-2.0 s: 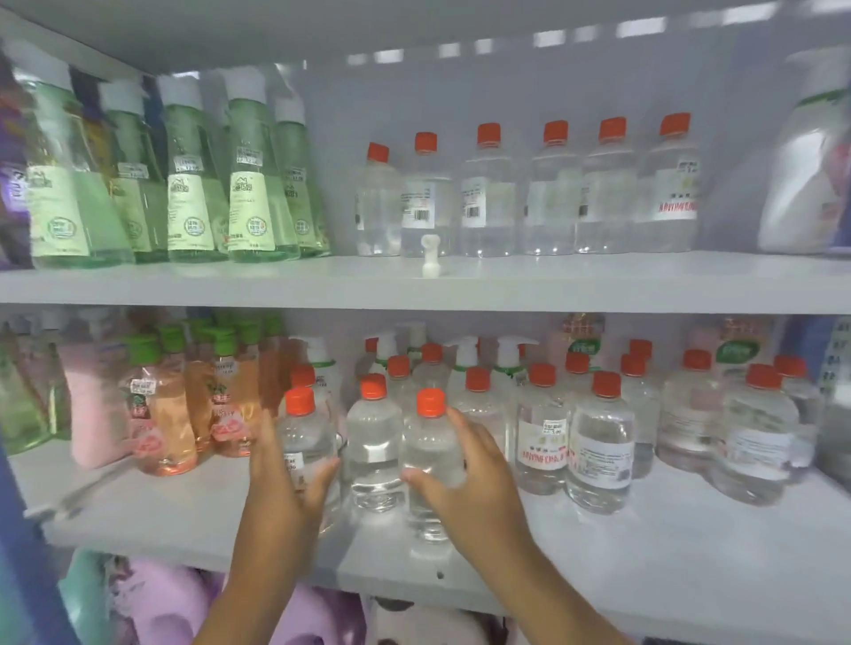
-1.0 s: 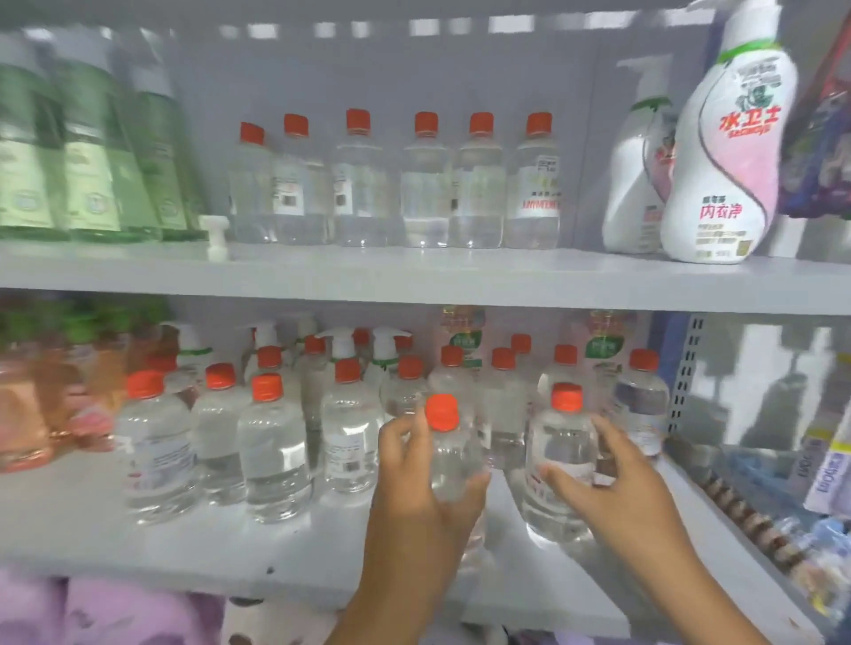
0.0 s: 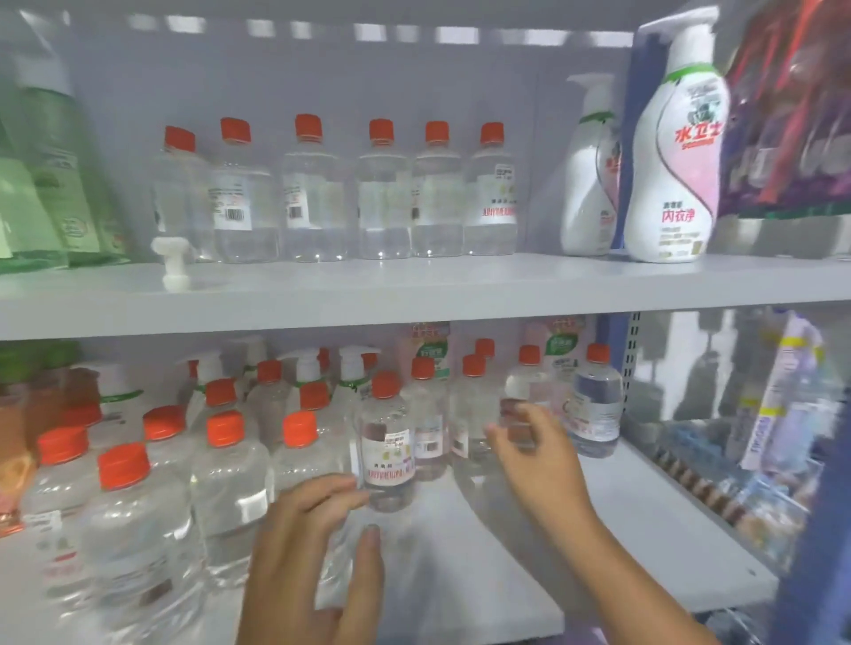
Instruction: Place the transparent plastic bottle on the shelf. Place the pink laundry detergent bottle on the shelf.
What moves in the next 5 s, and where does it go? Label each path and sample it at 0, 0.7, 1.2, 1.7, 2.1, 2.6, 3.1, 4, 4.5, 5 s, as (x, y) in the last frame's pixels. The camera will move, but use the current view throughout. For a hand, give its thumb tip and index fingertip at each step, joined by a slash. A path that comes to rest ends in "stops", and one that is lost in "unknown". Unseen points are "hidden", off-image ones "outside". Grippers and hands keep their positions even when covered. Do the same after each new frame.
clear bottle with red cap: (472, 410) (516, 455) (396, 495) (415, 517) stops
clear bottle with red cap: (528, 392) (564, 434) (620, 431) (642, 412) (642, 412) (642, 412) (642, 412) (642, 412) hidden hidden
clear bottle with red cap: (424, 419) (424, 419) (424, 419) (440, 425) (494, 461) (455, 473) stops
clear bottle with red cap: (487, 359) (487, 359) (487, 359) (490, 397) (584, 445) (718, 448) (780, 463) stops
pink detergent pump bottle: (427, 352) (427, 352) (427, 352) (427, 352) (427, 352) (431, 372) (436, 389) (471, 416) (528, 439) (535, 465)
pink detergent pump bottle: (560, 352) (560, 352) (560, 352) (560, 352) (560, 352) (560, 352) (564, 372) (548, 407) (654, 477) (636, 469)
left hand: (376, 530)/(372, 492) (539, 448)/(485, 383) (424, 495)/(343, 446) (471, 389)/(437, 356) (505, 435)/(474, 384) unknown
right hand: (486, 427)/(496, 403) (543, 439)/(556, 390) (601, 437)/(622, 404) (464, 393)/(483, 361) (545, 438)/(552, 410) (653, 441)/(669, 390) (568, 353)/(580, 324) (524, 380)/(534, 341) (655, 469)/(661, 387) (645, 517)/(635, 469)

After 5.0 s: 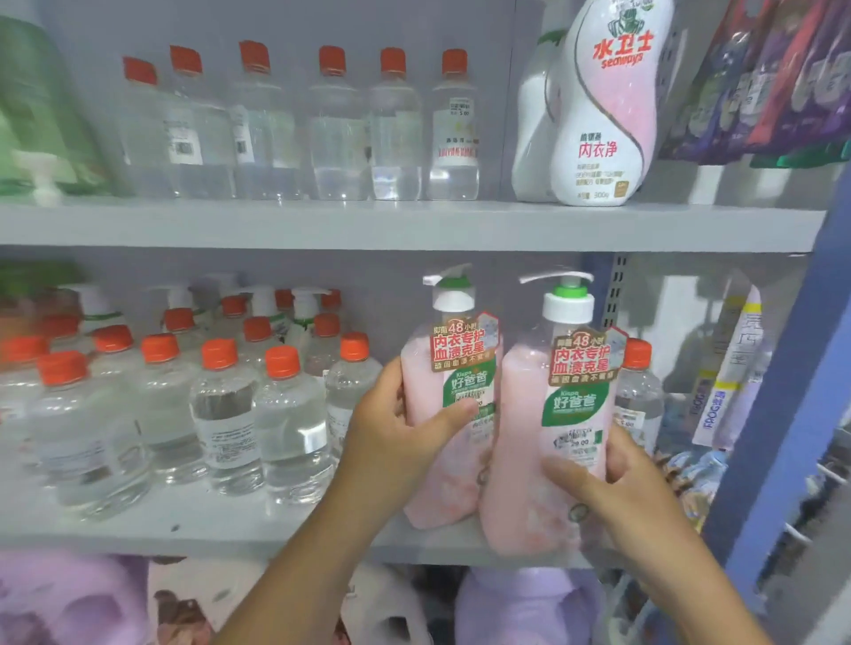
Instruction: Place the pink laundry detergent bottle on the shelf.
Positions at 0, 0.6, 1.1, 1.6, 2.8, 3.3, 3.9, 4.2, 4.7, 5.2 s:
pink detergent pump bottle: (449, 412) outside hidden outside outside outside stops
pink detergent pump bottle: (556, 428) outside outside outside outside outside outside outside outside outside
left hand: (470, 408)/(444, 369) outside unknown
right hand: (530, 470)/(543, 426) outside unknown

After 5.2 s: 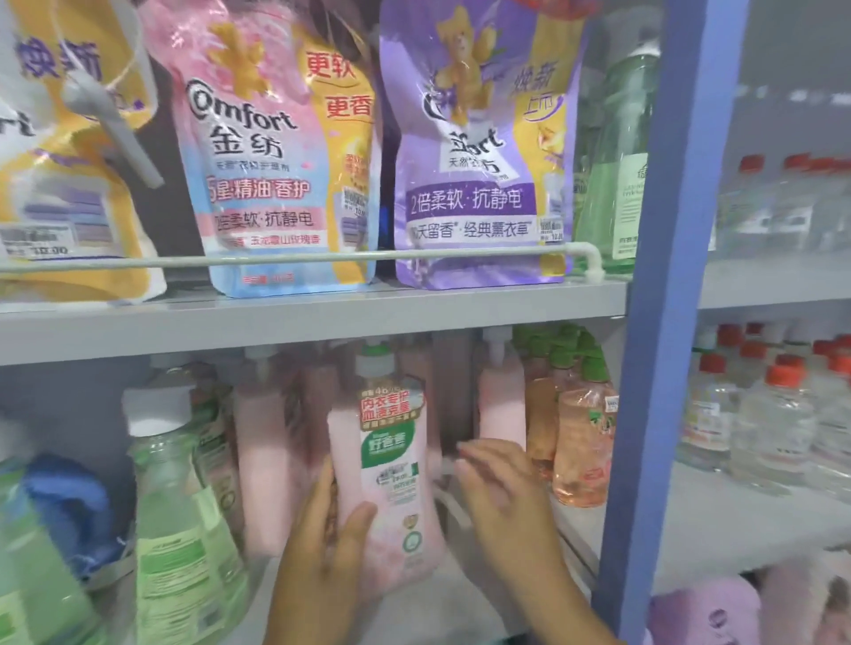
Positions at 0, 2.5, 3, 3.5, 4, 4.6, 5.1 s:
pink detergent pump bottle: (386, 479) (382, 495) (385, 483) (454, 415) (466, 402) (446, 396) (446, 396)
pink detergent pump bottle: (501, 396) hidden (445, 389) hidden hidden hidden hidden
pink detergent pump bottle: hidden hidden (292, 472) (375, 484) (417, 470) (476, 424) (486, 424)
pink detergent pump bottle: (270, 455) (270, 455) (270, 455) (270, 455) (270, 455) (270, 455) (271, 426)

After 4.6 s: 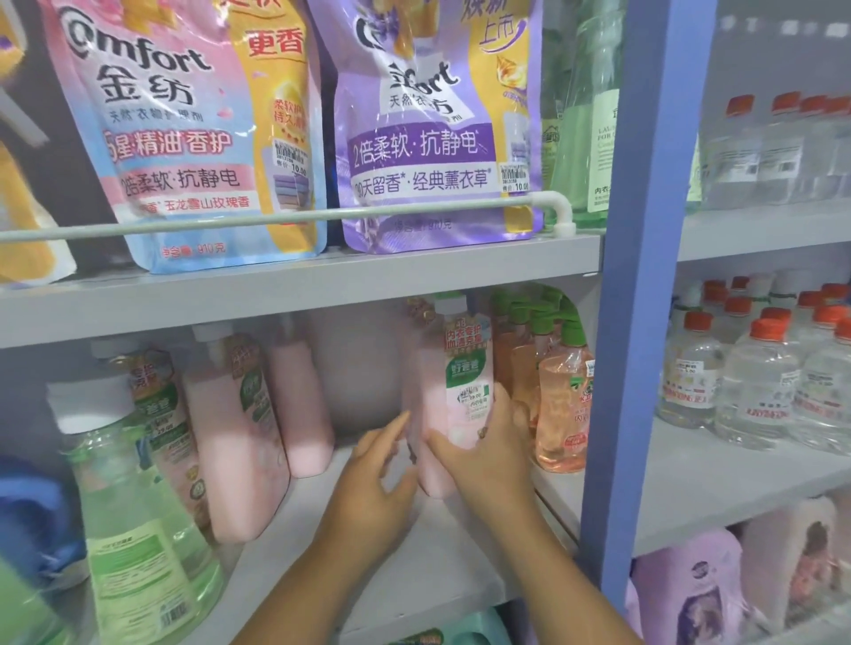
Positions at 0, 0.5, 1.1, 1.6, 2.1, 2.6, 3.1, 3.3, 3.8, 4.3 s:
pink detergent pump bottle: (162, 426) (162, 426) (162, 426) (162, 426) (162, 426) (162, 426) (162, 426) (162, 426) (162, 426) (140, 506)
pink detergent pump bottle: (235, 436) (235, 412) (409, 437) (479, 438) (481, 439) (406, 450) (348, 393) (351, 383) (324, 397) (324, 397)
pink detergent pump bottle: (299, 399) (299, 399) (299, 399) (308, 397) (358, 379) (352, 370) hidden hidden hidden hidden
green cleaner pump bottle: (137, 521) (137, 521) (137, 521) (137, 521) (137, 521) (137, 521) (137, 521) (110, 511) (302, 475) (266, 432)
left hand: (414, 463)/(413, 408) (291, 444)/(206, 429) (420, 525)/(410, 428) (329, 409)/(299, 396) (356, 390)/(346, 369) (325, 407)/(302, 378) (111, 545)/(21, 498) (178, 529)/(88, 478) (163, 497)/(131, 431) (165, 516)/(121, 484)
right hand: (425, 434)/(482, 382) (430, 431)/(494, 379) (366, 502)/(420, 422) (437, 483)/(503, 401) (438, 490)/(502, 405) (364, 502)/(428, 416) (314, 405)/(394, 387) (314, 407)/(397, 384) (265, 532)/(297, 437) (249, 472)/(279, 435)

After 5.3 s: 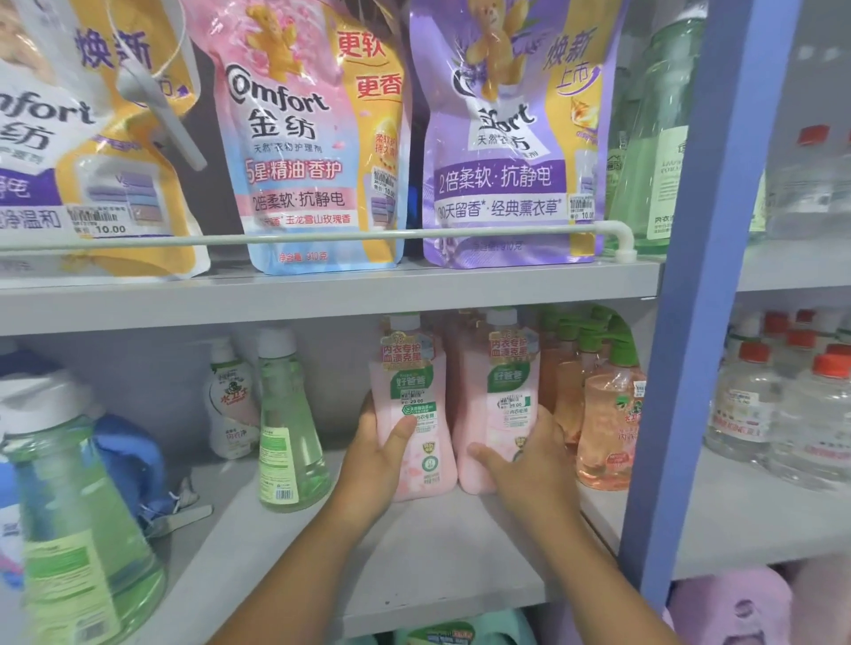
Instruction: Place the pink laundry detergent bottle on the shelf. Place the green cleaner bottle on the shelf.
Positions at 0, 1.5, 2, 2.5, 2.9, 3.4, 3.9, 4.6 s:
green cleaner pump bottle: (73, 525) (73, 525) (100, 502) (204, 492) (396, 548) outside outside (759, 146)
green cleaner pump bottle: (289, 423) (289, 423) (279, 427) (308, 471) (616, 562) outside outside (821, 150)
left hand: (409, 420)/(399, 406) (259, 509)/(219, 466) (129, 555)/(68, 518) (221, 573)/(183, 513) outside/(429, 608) outside outside/(830, 135) (812, 82)/(765, 92)
right hand: (471, 448)/(519, 411) (398, 476)/(409, 444) (257, 423)/(268, 413) (277, 501)/(295, 466) (590, 617)/(602, 529) outside outside outside/(826, 82)

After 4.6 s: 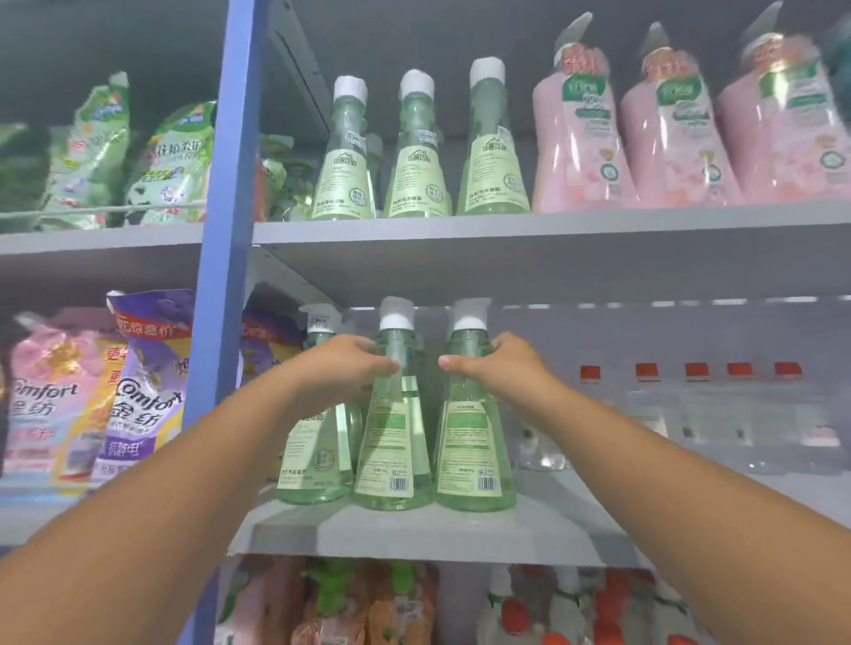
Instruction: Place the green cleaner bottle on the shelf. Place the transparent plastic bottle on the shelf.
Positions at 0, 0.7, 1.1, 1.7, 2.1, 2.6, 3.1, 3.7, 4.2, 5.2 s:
left hand: (400, 369)/(392, 370) (424, 362)/(380, 352) (416, 360)/(376, 344) (412, 364)/(385, 351) (405, 365)/(380, 352) (316, 457)/(303, 434) (323, 459)/(306, 422) (326, 461)/(289, 425) outside outside
right hand: (439, 356)/(482, 353) (449, 363)/(471, 365) (444, 362)/(460, 363) (445, 370)/(453, 368) (437, 370)/(445, 364) (442, 474)/(465, 440) (450, 474)/(460, 454) (445, 474)/(474, 449) outside outside

